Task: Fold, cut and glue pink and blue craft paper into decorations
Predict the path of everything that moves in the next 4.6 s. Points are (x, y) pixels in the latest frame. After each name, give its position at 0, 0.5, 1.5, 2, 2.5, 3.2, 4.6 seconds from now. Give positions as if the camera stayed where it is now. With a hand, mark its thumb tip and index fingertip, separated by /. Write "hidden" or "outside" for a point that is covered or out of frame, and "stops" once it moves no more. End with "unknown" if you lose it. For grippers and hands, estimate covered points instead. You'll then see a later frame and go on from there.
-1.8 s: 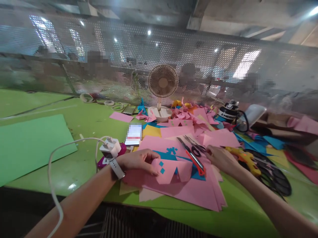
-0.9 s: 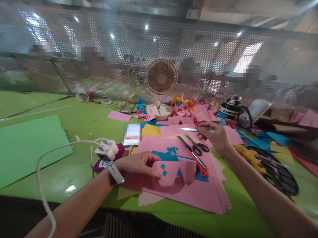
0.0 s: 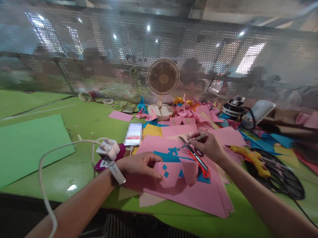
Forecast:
right hand: (189, 140)/(191, 140) (190, 136)/(190, 138) (187, 137)/(187, 140) (187, 137)/(187, 140) (187, 137)/(187, 141) (187, 137)/(188, 141) (186, 137)/(185, 143)

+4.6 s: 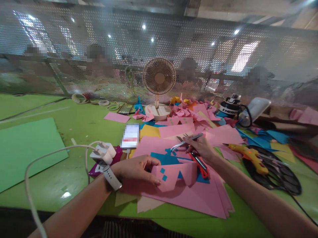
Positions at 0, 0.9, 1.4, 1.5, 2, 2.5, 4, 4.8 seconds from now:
pink paper cutout with blue diamonds: (175, 174) (176, 174) (176, 174) (176, 174) (174, 171) (170, 159) (169, 158) (173, 163)
metal tweezers: (187, 141) (186, 140) (185, 140) (185, 140) (192, 136) (196, 144) (195, 153) (201, 148)
small blue paper diamond: hidden hidden hidden (169, 150) (172, 144) (171, 158) (168, 166) (168, 176)
left hand: (161, 187)/(161, 181) (162, 186)/(160, 180) (162, 187)/(161, 180) (162, 186)/(161, 181) (161, 182)/(161, 179) (160, 171)/(161, 170) (163, 170)/(162, 168) (164, 180)/(165, 177)
right hand: (184, 138)/(184, 143) (183, 137)/(182, 140) (182, 137)/(182, 139) (182, 137)/(182, 139) (188, 134)/(188, 136) (193, 141)/(192, 139) (192, 149)/(192, 148) (198, 148)/(192, 141)

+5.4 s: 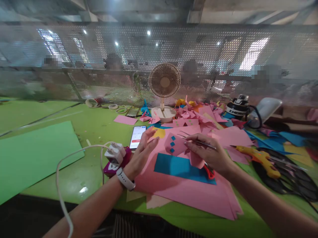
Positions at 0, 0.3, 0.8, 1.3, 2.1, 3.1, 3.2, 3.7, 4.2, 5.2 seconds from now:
pink paper cutout with blue diamonds: (181, 147) (180, 145) (179, 147) (179, 143) (170, 169) (172, 166) (172, 164) (174, 167) (168, 172) (172, 162)
small blue paper diamond: (172, 151) (171, 149) (169, 146) (167, 143) (155, 179) (158, 174) (158, 173) (160, 178) (154, 178) (158, 166)
left hand: (158, 140)/(161, 134) (167, 146)/(170, 151) (171, 151)/(170, 157) (165, 145)/(166, 148) (173, 160)/(172, 163) (173, 164)/(174, 165) (173, 163)/(174, 163) (174, 165)/(176, 165) (172, 170)/(173, 170) (177, 157)/(175, 159)
right hand: (188, 145)/(185, 142) (187, 143)/(185, 141) (183, 146)/(182, 145) (192, 143)/(189, 140) (192, 149)/(184, 148) (259, 154)/(254, 154) (262, 155)/(259, 156) (257, 161)/(272, 169) unknown

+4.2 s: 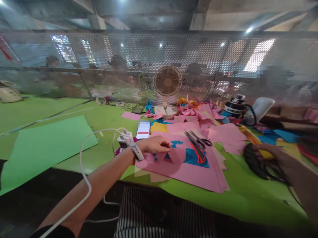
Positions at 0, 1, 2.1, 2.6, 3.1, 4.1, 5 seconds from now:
pink paper cutout with blue diamonds: (168, 155) (171, 148) (171, 149) (171, 149) (171, 148) (171, 148) (172, 145)
yellow hot glue gun: hidden hidden (200, 146) (201, 146) (201, 146) (200, 146) (242, 128)
small blue paper diamond: (156, 159) (159, 151) stops
left hand: (171, 153)/(171, 154) (175, 144)/(174, 146) (175, 142)/(174, 145) (175, 142)/(174, 145) (175, 142)/(175, 145) (175, 142)/(175, 145) (174, 140)/(173, 143)

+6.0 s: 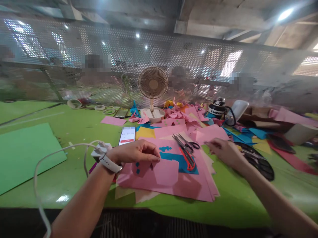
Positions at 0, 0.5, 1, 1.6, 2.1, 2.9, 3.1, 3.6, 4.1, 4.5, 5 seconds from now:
pink paper cutout with blue diamonds: (157, 171) (156, 163) (155, 168) (156, 168) (157, 167) (157, 167) (156, 167) (155, 159) (157, 160) (157, 162) (157, 162)
metal tweezers: (183, 143) (183, 143) (187, 143) (182, 136) (178, 139) (176, 137) (177, 137) (188, 133) (184, 145) stops
small blue paper diamond: (138, 172) (138, 166) (139, 168) (139, 169) (140, 168) (140, 168) (139, 168) (140, 164) stops
small blue paper diamond: hidden hidden hidden hidden hidden hidden (162, 146) (168, 139) (163, 157) stops
left hand: (159, 161)/(159, 164) (158, 157)/(157, 160) (160, 160)/(159, 162) (160, 160)/(159, 163) (160, 160)/(160, 164) (160, 161)/(159, 163) (160, 160)/(159, 163) (160, 152)/(158, 155) stops
right hand: (200, 144)/(205, 149) (189, 141)/(191, 146) (193, 136)/(192, 140) (179, 134)/(178, 136) (175, 136)/(175, 137) (172, 135)/(172, 137) (173, 135)/(174, 137) (185, 130)/(184, 132) (181, 141)/(180, 141) stops

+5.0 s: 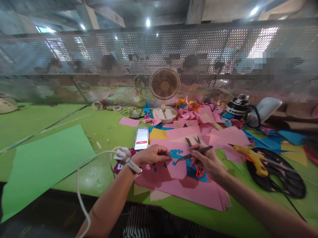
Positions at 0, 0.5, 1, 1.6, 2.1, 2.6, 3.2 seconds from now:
pink paper cutout with blue diamonds: (169, 168) (169, 168) (169, 169) (169, 169) (169, 170) (169, 170) (172, 159)
metal tweezers: (194, 153) (195, 154) (194, 155) (195, 155) (196, 154) (195, 161) (195, 157)
small blue paper diamond: (174, 163) (174, 164) (174, 165) (174, 165) (174, 165) (174, 166) (177, 157)
left hand: (172, 160)/(172, 162) (173, 161)/(172, 163) (174, 167)/(172, 166) (174, 166)/(172, 166) (174, 167)/(172, 167) (176, 169)/(172, 169) (173, 155)/(174, 149)
right hand: (192, 150)/(191, 150) (192, 150)/(191, 151) (191, 153)/(190, 153) (192, 152)/(191, 152) (195, 151)/(194, 150) (186, 165)/(182, 161) (190, 158)/(187, 153)

